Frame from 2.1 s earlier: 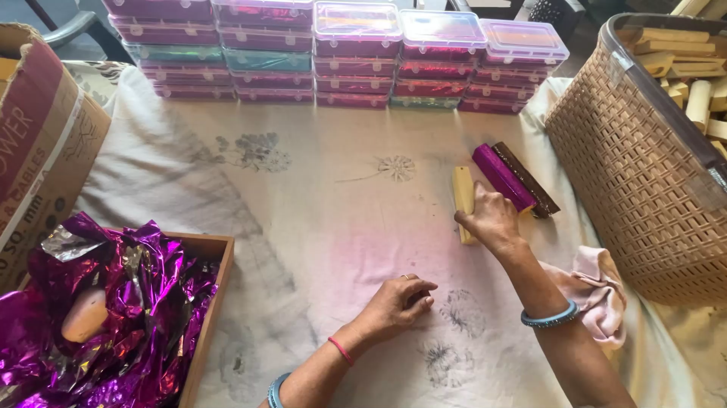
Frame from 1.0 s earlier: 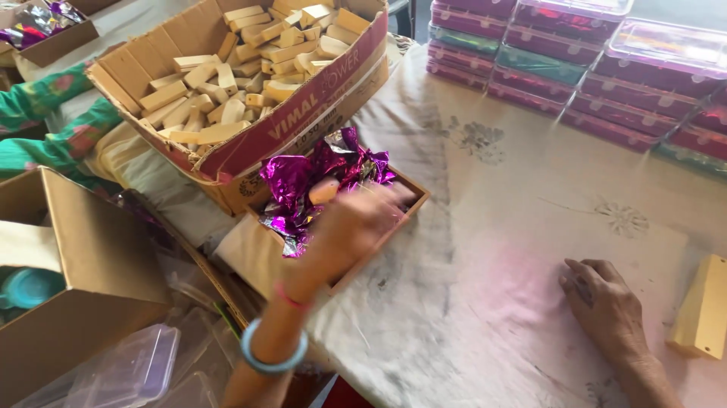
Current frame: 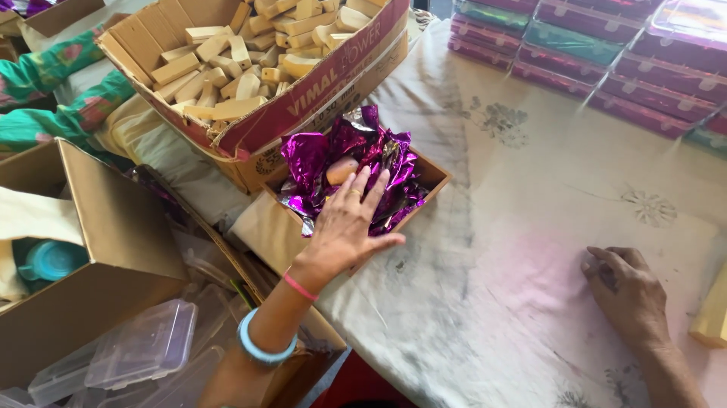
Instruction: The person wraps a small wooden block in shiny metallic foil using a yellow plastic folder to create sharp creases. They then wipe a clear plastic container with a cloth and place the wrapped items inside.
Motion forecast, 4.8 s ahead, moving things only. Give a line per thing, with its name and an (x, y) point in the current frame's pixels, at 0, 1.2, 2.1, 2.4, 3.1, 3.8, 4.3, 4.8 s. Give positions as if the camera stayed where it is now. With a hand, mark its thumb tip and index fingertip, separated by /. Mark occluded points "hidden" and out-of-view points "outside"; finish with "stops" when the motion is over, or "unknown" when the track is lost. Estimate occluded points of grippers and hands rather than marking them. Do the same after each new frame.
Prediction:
blue and silver foil sheet: hidden hidden (390, 217) (419, 200) (440, 215) (427, 207) (426, 193) (419, 204)
silver foil sheet: hidden hidden hidden hidden (420, 246) (425, 246) (425, 229) (425, 229)
left hand: (405, 242)/(384, 170) (376, 202)/(382, 178) (385, 214)/(385, 171) (382, 218)/(386, 172) (378, 218)/(384, 174) (402, 209)/(385, 192) (402, 221)/(390, 184) (412, 230)/(391, 187)
right hand: (586, 267)/(592, 249) (392, 243)/(384, 233) (398, 218)/(400, 212) (427, 213)/(430, 207) (468, 260)/(467, 253) (453, 268)/(453, 257) (423, 228)/(407, 206) (433, 206)/(432, 199)

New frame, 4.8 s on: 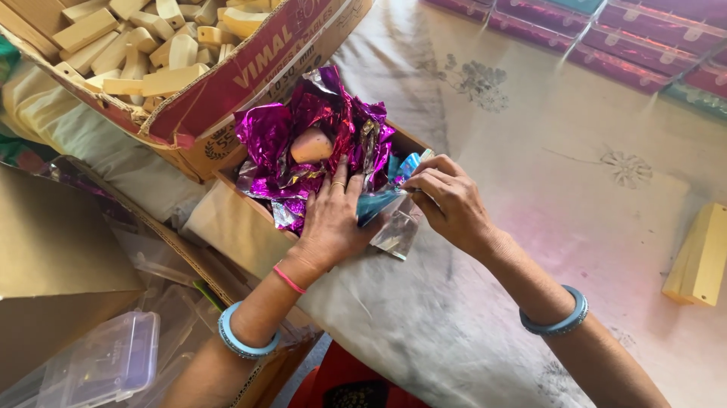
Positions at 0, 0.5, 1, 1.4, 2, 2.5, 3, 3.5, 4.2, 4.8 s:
blue and silver foil sheet: (392, 193) (504, 191) (549, 237) (565, 221) (531, 237) (527, 242) (533, 237) (538, 243) (552, 237) (554, 242)
left hand: (386, 220)/(359, 173) (382, 219)/(358, 178) (438, 219)/(420, 160) (582, 257)/(578, 213) (535, 240)/(511, 182) (532, 231)/(499, 176) (490, 218)/(477, 166) (502, 209)/(493, 166) (503, 178)/(511, 151) (543, 209)/(553, 163)
right hand: (408, 193)/(406, 186) (599, 184)/(601, 185) (585, 283)/(583, 273) (574, 291)/(569, 279) (549, 304)/(547, 300) (532, 310)/(525, 297) (528, 321)/(537, 294) (510, 332)/(510, 304) (555, 296)/(550, 261) (517, 323)/(536, 292)

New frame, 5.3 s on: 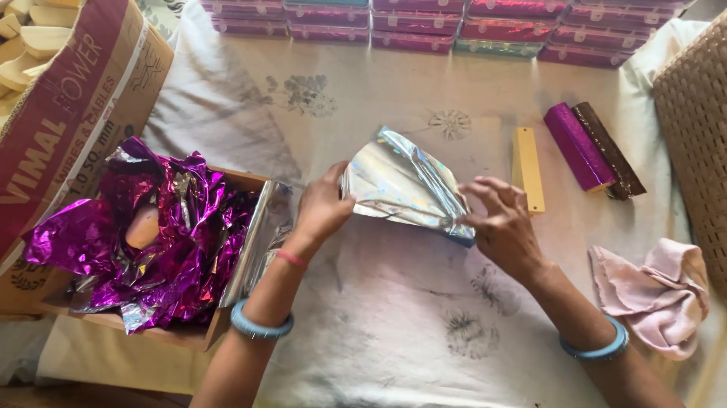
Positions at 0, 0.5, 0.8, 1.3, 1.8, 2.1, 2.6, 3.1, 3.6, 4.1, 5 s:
blue and silver foil sheet: (407, 187) (412, 206) (404, 216) (397, 217) (392, 222) (383, 225) (399, 221) (408, 223) (415, 220) (412, 225) (403, 222)
left hand: (352, 193)/(346, 159) (355, 242)/(341, 198) (351, 252)/(335, 206) (355, 269)/(337, 228) (375, 208)/(377, 182) (367, 168)/(379, 161) (413, 245)/(416, 203) (414, 232)/(415, 190) (427, 231)/(420, 192) (442, 279)/(436, 209) (450, 257)/(435, 201)
right hand: (472, 222)/(455, 226) (475, 214)/(467, 198) (447, 229)/(460, 192) (456, 207)/(445, 184) (430, 211)/(411, 196) (430, 209)/(412, 197) (440, 187)/(426, 174) (414, 268)/(412, 228) (457, 290)/(442, 282) (520, 271)/(517, 259) (517, 177)/(541, 164)

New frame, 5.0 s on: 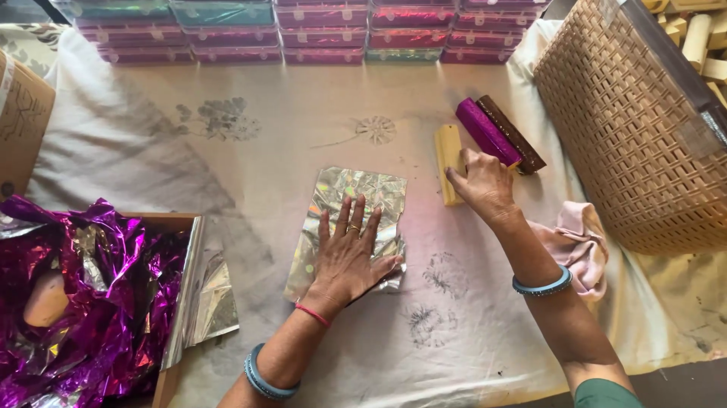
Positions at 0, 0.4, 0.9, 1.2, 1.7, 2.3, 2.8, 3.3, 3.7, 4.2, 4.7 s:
yellow wooden blocks: (451, 164) (449, 166) (448, 165) (411, 167) (356, 186) (348, 188) (347, 189) (350, 188) (355, 192) (364, 192) (365, 196)
left hand: (401, 258)/(377, 206) (400, 257)/(377, 206) (398, 260)/(376, 208) (392, 255)/(376, 210) (395, 261)/(371, 205) (355, 268)/(374, 213) (391, 257)/(376, 214) (395, 259)/(378, 212) (384, 252)/(376, 210) (367, 253)/(376, 217) (376, 275)/(390, 243)
right hand: (446, 171)/(464, 157) (439, 176)/(463, 163) (442, 178)/(460, 164) (422, 185)/(431, 145) (377, 197)/(368, 167) (371, 200)/(360, 169) (368, 202)/(358, 171) (368, 200)/(359, 169) (367, 185)/(369, 159) (386, 194)/(389, 166) (385, 194)/(386, 170)

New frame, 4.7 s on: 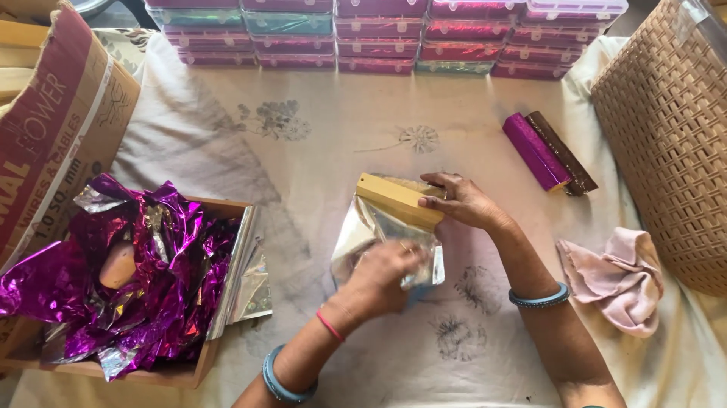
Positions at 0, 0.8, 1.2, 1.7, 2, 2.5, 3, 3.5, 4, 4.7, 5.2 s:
blue and silver foil sheet: (386, 240) (398, 223) (388, 224) (396, 225) (399, 230) (397, 245) (394, 254) (402, 242) (408, 242) (409, 243) (400, 244)
left hand: (404, 278)/(421, 249) (388, 193)/(390, 176) (392, 284)/(379, 276) (360, 203)/(352, 192) (383, 230)/(394, 200) (387, 291)/(400, 283) (381, 208)/(374, 200) (392, 212)/(397, 197) (391, 215)/(398, 196) (394, 245)/(396, 224) (374, 224)/(356, 228)
right hand: (420, 201)/(423, 178) (424, 205)/(422, 195) (426, 209)/(424, 198) (421, 210)/(418, 197) (416, 214)/(417, 199) (415, 212)/(420, 195) (415, 218)/(422, 207) (417, 219)/(423, 212) (425, 209)/(427, 190) (421, 225)/(422, 202) (419, 227)/(421, 203)

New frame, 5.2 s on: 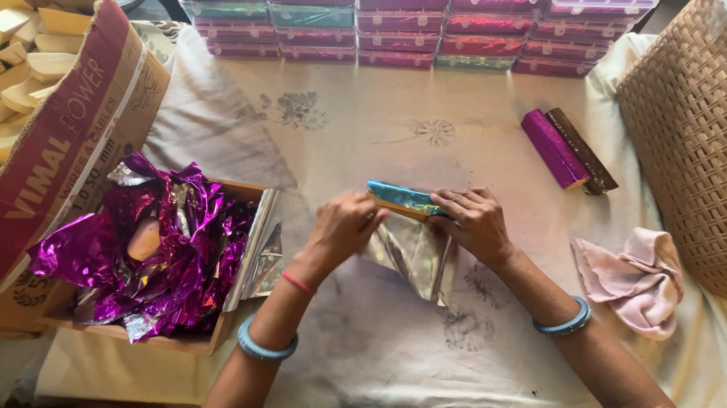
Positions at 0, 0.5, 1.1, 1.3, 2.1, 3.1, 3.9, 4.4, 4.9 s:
blue and silver foil sheet: (411, 235) (415, 216) (414, 227) (414, 227) (408, 236) (414, 230) (420, 235) (410, 233) (399, 237)
yellow wooden blocks: (409, 202) (415, 206) (413, 208) (413, 207) (403, 211) (412, 219) (414, 222) (406, 222) (403, 227)
left hand: (386, 214)/(369, 218) (403, 208)/(405, 186) (396, 219)/(399, 197) (397, 216)/(399, 195) (412, 278)/(401, 273) (400, 231)/(397, 207) (398, 234)/(399, 208) (427, 281)/(417, 251) (396, 287)/(398, 280)
right hand: (430, 218)/(433, 195) (431, 221)/(434, 196) (428, 222)/(430, 196) (429, 219)/(424, 189) (426, 225)/(426, 200) (427, 239)/(428, 217) (432, 235)/(428, 207) (427, 241)/(430, 214) (429, 250)/(430, 227)

